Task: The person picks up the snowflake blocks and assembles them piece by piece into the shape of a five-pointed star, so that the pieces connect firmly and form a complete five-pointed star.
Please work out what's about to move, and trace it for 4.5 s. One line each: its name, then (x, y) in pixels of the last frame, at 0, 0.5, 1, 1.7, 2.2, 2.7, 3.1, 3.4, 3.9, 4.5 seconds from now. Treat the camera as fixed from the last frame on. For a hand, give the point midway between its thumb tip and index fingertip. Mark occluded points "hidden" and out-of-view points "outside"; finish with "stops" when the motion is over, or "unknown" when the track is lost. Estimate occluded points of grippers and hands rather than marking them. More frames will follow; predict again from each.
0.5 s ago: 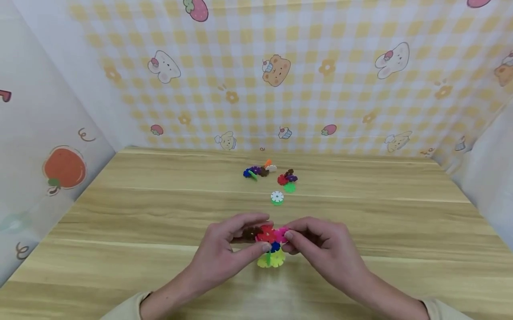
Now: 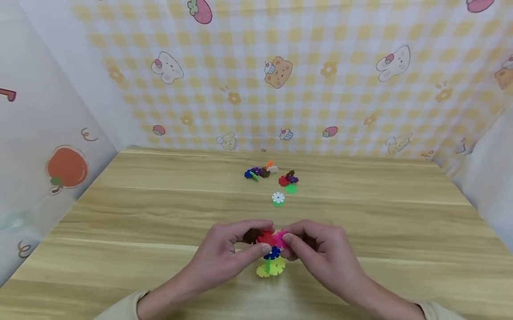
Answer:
large multicolored snowflake block assembly: (268, 250) (269, 252) (272, 258) (274, 256) (266, 254) (253, 249) (254, 256) (252, 257) (251, 255) (254, 252)
pink snowflake block: (280, 239) (281, 241) (285, 248) (283, 244) (273, 238) (262, 231) (266, 240) (264, 241) (263, 239) (264, 235)
blue, green and purple snowflake block cluster: (252, 173) (252, 173) (252, 173) (252, 173) (252, 173) (252, 173) (252, 173) (252, 173) (255, 184) (295, 224)
left hand: (269, 239) (270, 237) (273, 246) (275, 248) (274, 246) (259, 237) (262, 248) (261, 248) (259, 248) (260, 242)
right hand: (278, 241) (280, 241) (285, 255) (282, 254) (272, 243) (278, 218) (260, 189) (254, 179) (259, 185) (292, 224)

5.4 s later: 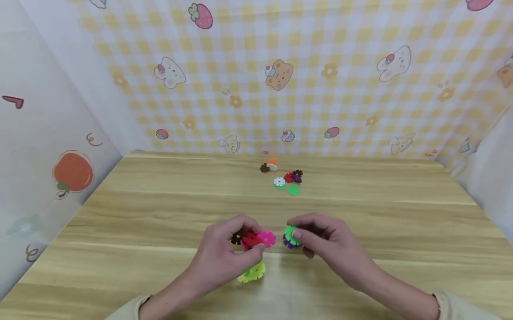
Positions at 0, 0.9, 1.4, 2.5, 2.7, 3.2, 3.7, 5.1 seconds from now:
large multicolored snowflake block assembly: (252, 252) (253, 252) (256, 253) (273, 244) (281, 256) (273, 255) (275, 255) (268, 251)
pink snowflake block: (267, 238) (268, 243) (270, 242) (273, 239) (283, 249) hidden hidden hidden
blue, green and purple snowflake block cluster: (292, 236) (288, 235) (290, 232) (292, 227) (288, 230) (276, 240) (273, 238) (260, 231)
left hand: (260, 247) (263, 251) (265, 248) (273, 244) (277, 243) (278, 244) (277, 244) (265, 240)
right hand: (289, 232) (281, 241) (285, 238) (289, 237) (286, 238) (279, 240) (279, 235) (290, 185)

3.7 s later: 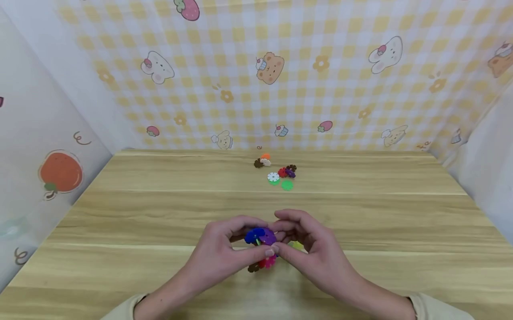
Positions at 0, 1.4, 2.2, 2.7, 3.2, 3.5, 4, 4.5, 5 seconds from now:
blue, green and purple snowflake block cluster: (261, 237) (248, 232) (252, 233) (249, 233) (255, 234) (255, 233) stops
green snowflake block: (287, 185) (287, 183) (290, 191) (287, 210) (282, 235) (278, 231) (276, 232) stops
left hand: (269, 241) (257, 237) (262, 238) (258, 239) (263, 240) (265, 237) (264, 234) (267, 237) (269, 239)
right hand: (272, 232) (284, 180) (290, 182) (286, 201) (282, 231) (282, 231) (278, 239) stops

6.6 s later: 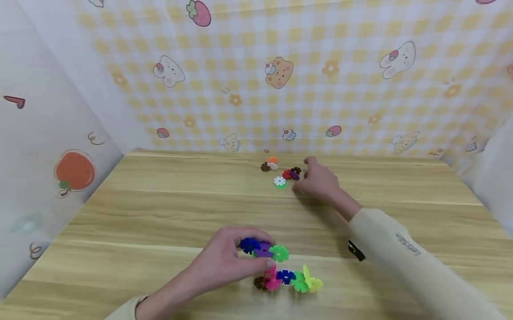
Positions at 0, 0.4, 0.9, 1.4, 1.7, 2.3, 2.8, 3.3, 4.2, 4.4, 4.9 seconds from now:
large multicolored snowflake block assembly: (277, 269) (275, 269) (275, 271) (279, 271) (278, 268) (272, 264) (271, 257) (271, 257) (276, 253) (277, 248) (286, 251)
pink snowflake block: (271, 273) (270, 273) (269, 276) (274, 274) (273, 272) (264, 268) hidden hidden (268, 265) (268, 259) (280, 262)
blue, green and purple snowflake block cluster: (256, 247) (256, 248) (256, 250) (261, 248) (258, 246) (252, 240) (253, 240) (252, 242) (257, 237) (255, 234) (262, 238)
green snowflake block: (280, 253) (279, 254) (279, 256) (283, 254) (281, 252) (274, 245) (275, 240) (274, 241) (278, 236) (277, 232) (284, 236)
red, purple and brown snowflake block cluster: (292, 173) (292, 174) (309, 186) (312, 198) (302, 203) (293, 231) (291, 232) (289, 233) (291, 226) (293, 224) (302, 225)
left hand: (274, 258) (273, 258) (274, 261) (279, 260) (277, 256) (271, 251) (271, 249) (270, 251) (276, 243) (274, 240) (281, 237)
right hand: (298, 175) (293, 172) (309, 190) (311, 204) (298, 202) (291, 235) (292, 233) (292, 234) (290, 232) (290, 228) (297, 234)

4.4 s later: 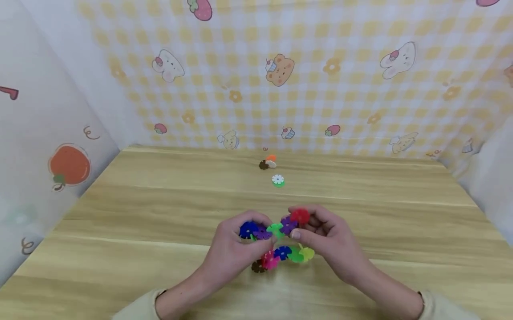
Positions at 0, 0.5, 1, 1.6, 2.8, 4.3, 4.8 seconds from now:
large multicolored snowflake block assembly: (276, 246) (285, 249) (279, 269) (265, 252) (260, 256) stops
pink snowflake block: (267, 257) (279, 260) (275, 277) (256, 259) (250, 263) stops
blue, green and purple snowflake block cluster: (254, 232) (260, 236) (255, 271) (239, 258) (236, 263) stops
green snowflake block: (276, 230) (283, 234) (277, 261) (255, 247) hidden (254, 251) (249, 251)
red, purple and brown snowflake block cluster: (295, 221) (301, 221) (283, 234) (260, 228) (259, 231) (261, 232) (255, 229)
white snowflake block: (278, 179) (278, 179) (278, 179) (278, 179) (275, 178) (275, 180) (287, 201)
left hand: (273, 238) (280, 235) (289, 245) (263, 233) (262, 236) (264, 236) (260, 234)
right hand: (289, 226) (296, 232) (284, 237) (309, 200) (277, 175) (275, 180) (286, 200)

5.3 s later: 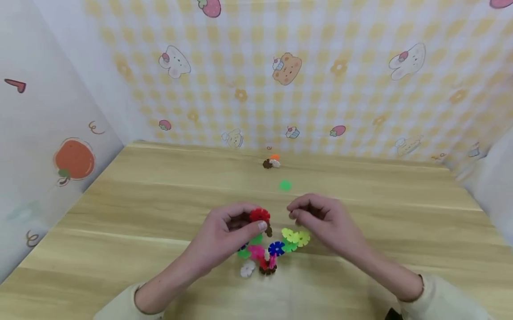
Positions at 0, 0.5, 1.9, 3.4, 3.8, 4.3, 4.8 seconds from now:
large multicolored snowflake block assembly: (267, 246) (246, 236) (237, 224) (258, 248) (260, 247) (261, 253) (268, 248)
pink snowflake block: (257, 252) (237, 242) (229, 230) (254, 252) (259, 252) (260, 259) (270, 252)
blue, green and purple snowflake block cluster: (244, 252) (221, 242) (212, 231) (234, 254) (236, 254) (236, 254) (252, 254)
green snowflake block: (256, 239) (235, 229) (225, 217) (248, 243) (251, 243) (252, 242) hidden
red, purple and brown snowflake block cluster: (261, 220) (239, 208) (226, 197) (249, 224) (250, 224) (249, 220) (254, 230)
white snowflake block: (248, 268) (248, 268) (245, 291) (286, 233) (274, 229) (275, 234) (278, 239)
left hand: (264, 225) (241, 214) (229, 200) (250, 227) (250, 226) (251, 224) (257, 236)
right hand: (288, 216) (281, 249) (244, 299) (285, 231) (278, 231) (278, 237) (279, 241)

